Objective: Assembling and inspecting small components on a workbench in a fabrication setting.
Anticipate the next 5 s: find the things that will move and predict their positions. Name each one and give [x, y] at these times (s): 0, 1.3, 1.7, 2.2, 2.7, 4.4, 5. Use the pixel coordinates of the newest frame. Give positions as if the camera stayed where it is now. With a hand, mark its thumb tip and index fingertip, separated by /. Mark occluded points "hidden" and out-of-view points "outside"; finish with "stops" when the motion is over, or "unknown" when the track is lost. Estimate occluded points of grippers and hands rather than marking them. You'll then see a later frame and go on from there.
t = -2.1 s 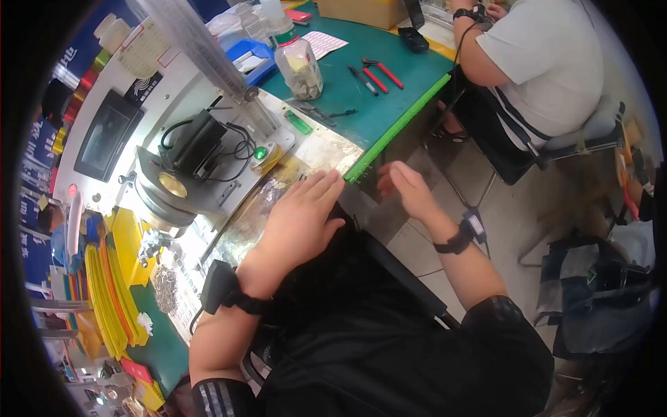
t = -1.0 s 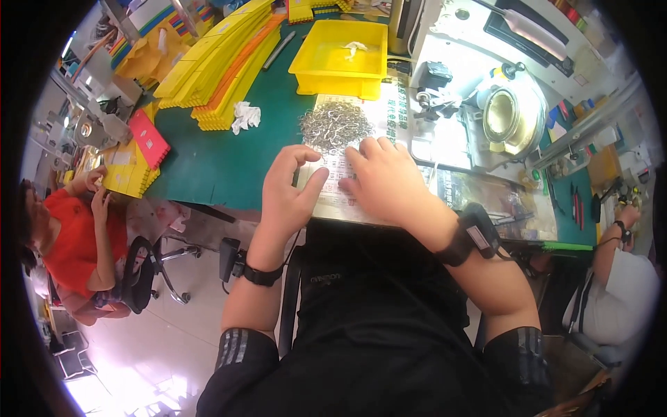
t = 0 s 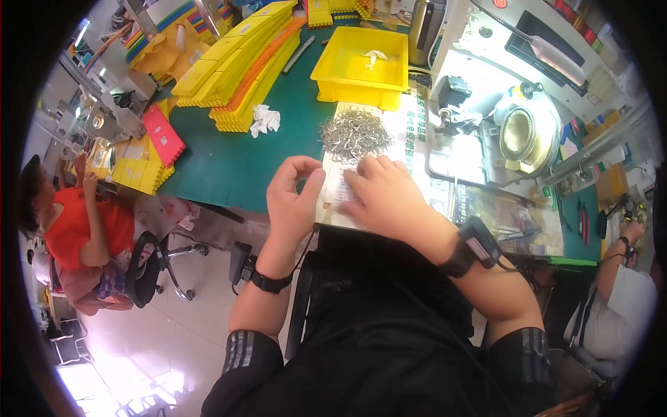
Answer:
left hand: [320, 173]/[318, 165] [419, 136]/[411, 128] [424, 138]/[411, 135] [428, 137]/[412, 138] [415, 138]/[402, 140] [452, 243]/[453, 240] [473, 180]/[469, 167]
right hand: [349, 206]/[352, 176] [471, 122]/[468, 119] [464, 124]/[463, 119] [469, 124]/[466, 119] [460, 121]/[456, 121] [480, 246]/[484, 229] [515, 138]/[511, 137]

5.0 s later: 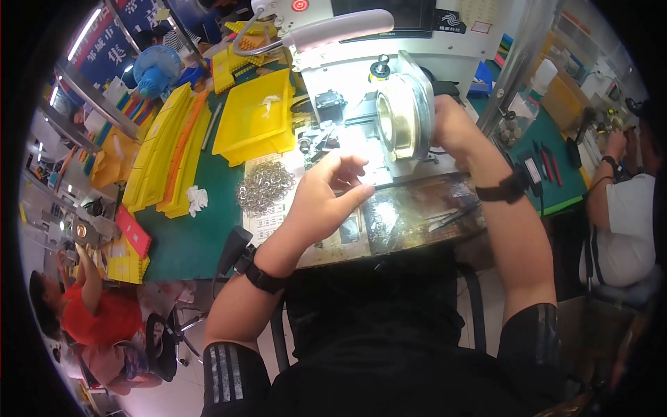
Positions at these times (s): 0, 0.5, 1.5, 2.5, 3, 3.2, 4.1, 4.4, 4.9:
left hand: [367, 188]/[360, 176] [375, 143]/[377, 144] [292, 156]/[291, 166] [290, 161]/[293, 168] [289, 182]/[286, 190] [284, 174]/[281, 175] [327, 125]/[323, 119] [340, 175]/[340, 166] [337, 202]/[346, 203]
right hand: [411, 119]/[407, 120] [408, 124]/[408, 126] [516, 118]/[518, 120] [513, 282]/[514, 281] [452, 232]/[454, 212] [354, 210]/[356, 171] [355, 143]/[350, 155] [346, 155]/[341, 155] [363, 232]/[354, 226]

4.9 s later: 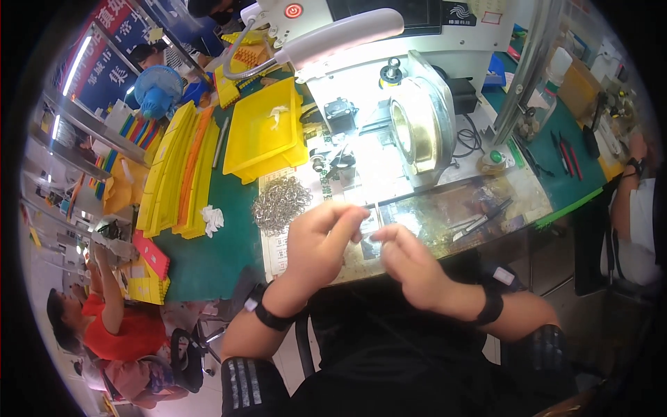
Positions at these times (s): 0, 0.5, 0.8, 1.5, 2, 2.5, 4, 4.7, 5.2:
left hand: [355, 220]/[364, 219] [335, 178]/[325, 178] [335, 177]/[325, 181] [300, 165]/[290, 144] [335, 123]/[337, 120] [361, 202]/[364, 196] [357, 215]/[359, 212] [333, 223]/[346, 217] [276, 172]/[274, 173]
right hand: [384, 249]/[375, 242] [354, 145]/[350, 149] [353, 144]/[355, 153] [364, 171]/[364, 183] [369, 157]/[360, 166] [400, 235]/[385, 223] [461, 201]/[479, 171] [471, 185]/[489, 143] [476, 184]/[489, 151]

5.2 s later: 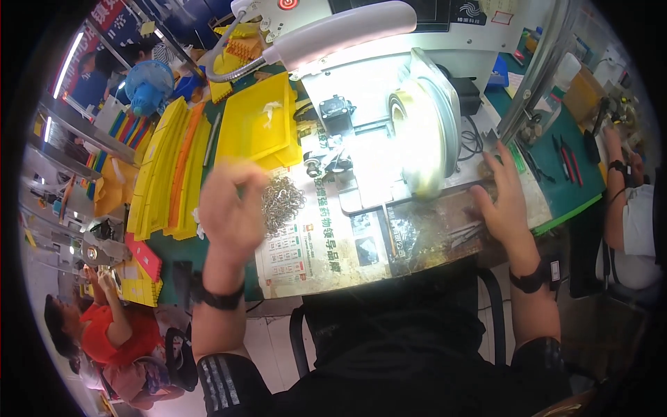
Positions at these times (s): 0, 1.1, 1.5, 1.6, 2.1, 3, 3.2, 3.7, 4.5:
left hand: [269, 177]/[267, 178] [297, 187]/[300, 183] [301, 194]/[295, 195] [296, 193]/[287, 198] [294, 193]/[282, 203] [298, 191]/[286, 199] [297, 191]/[285, 199] [293, 190]/[289, 191] [286, 150]/[296, 150]

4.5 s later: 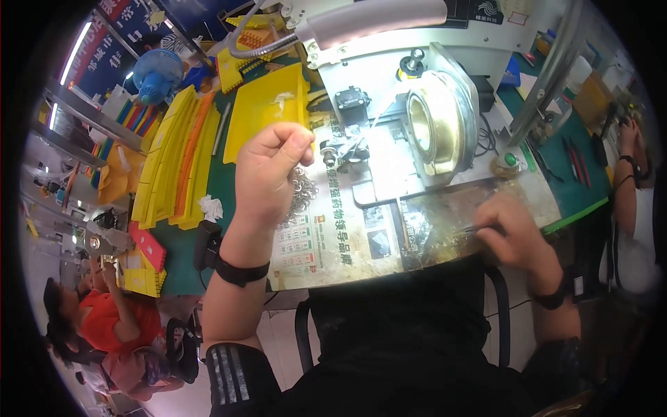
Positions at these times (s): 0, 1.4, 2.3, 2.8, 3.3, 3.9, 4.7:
dark metal tweezers: [471, 229] [396, 191] [470, 196] stops
small metal hook: hidden hidden hidden hidden [389, 197] [393, 200] [374, 204]
left hand: [300, 136]/[310, 137] [265, 150]/[271, 156] [347, 173]/[337, 175] [316, 175]/[312, 181] [380, 203]/[378, 198] [386, 207]/[384, 203] [368, 204]/[365, 201]
right hand: [480, 234]/[485, 227] [399, 201]/[395, 213] [363, 142]/[360, 146] [372, 138]/[369, 145] [407, 192]/[401, 196] [405, 204]/[406, 197] [563, 65]/[567, 68]

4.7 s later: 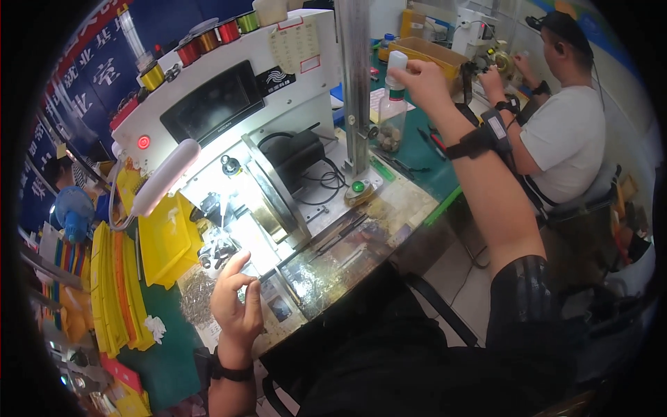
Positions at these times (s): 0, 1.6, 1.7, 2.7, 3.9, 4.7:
small white glue bottle: [396, 69] [424, 139] [431, 133] [394, 71] stops
silver utility knife: [351, 255] [351, 255] [351, 255] [351, 255] [326, 238] [293, 247]
small metal hook: [258, 278] [272, 269] stops
left hand: [255, 280]/[251, 279] [266, 272]/[261, 271] [266, 273]/[261, 272] [258, 275]/[255, 273] [266, 276]/[261, 274] [269, 277]/[262, 274]
right hand: [391, 69]/[400, 67] [440, 143]/[436, 102] [446, 133]/[442, 100] [416, 56]/[417, 56] [328, 226]/[324, 219] [280, 253]/[285, 240]

